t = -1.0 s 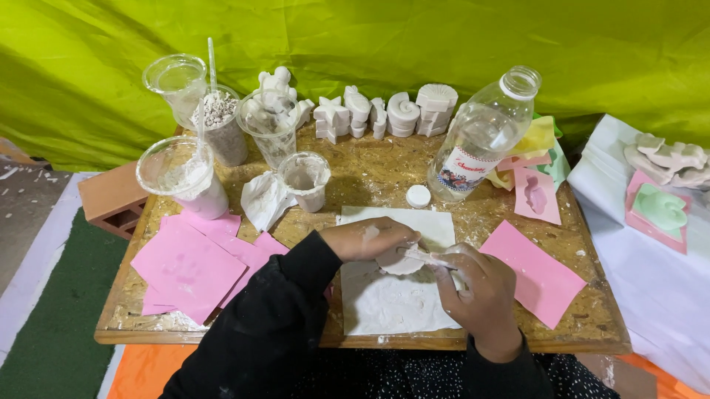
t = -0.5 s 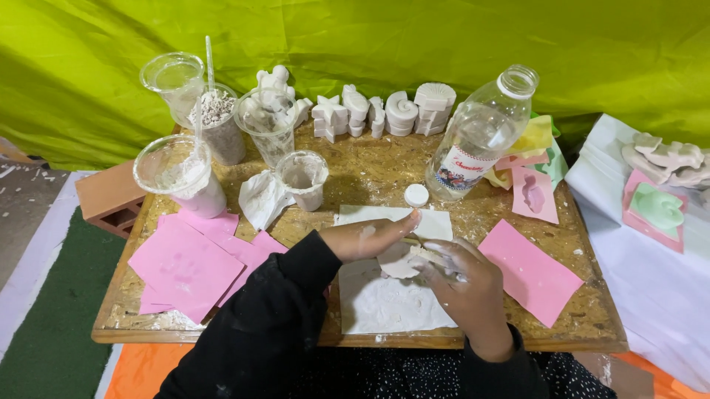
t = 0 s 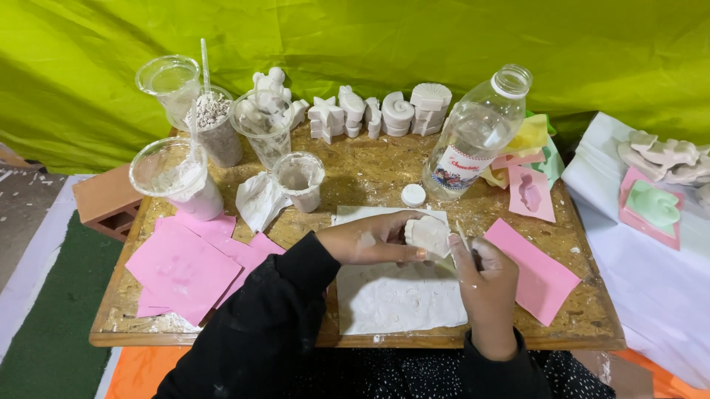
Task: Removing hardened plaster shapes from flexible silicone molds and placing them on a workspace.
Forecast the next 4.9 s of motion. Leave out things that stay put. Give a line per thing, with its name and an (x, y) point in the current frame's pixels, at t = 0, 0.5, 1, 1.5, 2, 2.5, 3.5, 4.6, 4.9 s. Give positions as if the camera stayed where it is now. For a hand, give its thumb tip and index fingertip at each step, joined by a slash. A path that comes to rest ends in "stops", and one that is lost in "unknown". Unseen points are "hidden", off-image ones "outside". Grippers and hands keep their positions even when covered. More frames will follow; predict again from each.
white plaster seashell: (428, 236) (415, 215) (414, 226) (406, 236) (401, 246) (400, 248) (396, 250) (395, 251) (394, 237)
plaster-coated wooden stick: (464, 238) (457, 242) (438, 251) (422, 260) (424, 261) (415, 266) (414, 264) (428, 256) (430, 253)
left hand: (421, 253)/(438, 220) (398, 208)/(430, 232) (399, 202)/(424, 243) (405, 206)/(401, 262) (407, 213)/(420, 241) (409, 218)/(405, 270) (409, 222)/(421, 243) (405, 219)/(420, 238) (401, 210)/(402, 257)
right hand: (454, 238)/(474, 276) (462, 253)/(467, 226) (440, 256)/(441, 248) (429, 267)/(426, 261) (429, 268)/(427, 261) (425, 272)/(425, 265) (424, 270)/(426, 268) (433, 262)/(431, 257) (441, 259)/(424, 244)

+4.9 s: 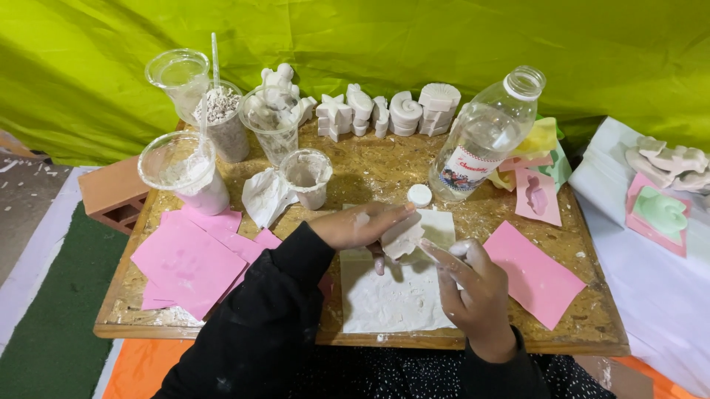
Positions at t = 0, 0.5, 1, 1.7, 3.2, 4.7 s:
white plaster seashell: (402, 236) (403, 231) (405, 233) (404, 233) (414, 217) (453, 231)
plaster-coated wooden stick: (437, 254) (423, 263) (415, 271) (413, 274) (440, 250) (487, 231)
left hand: (410, 210)/(409, 256) (407, 200)/(421, 230) (408, 200)/(417, 237) (407, 199)/(416, 214) (403, 187)/(428, 223) (434, 257)/(450, 209)
right hand: (448, 260)/(432, 244) (420, 271)/(417, 236) (414, 283)/(421, 234) (412, 281)/(415, 241) (444, 259)/(436, 241) (468, 248)/(467, 251)

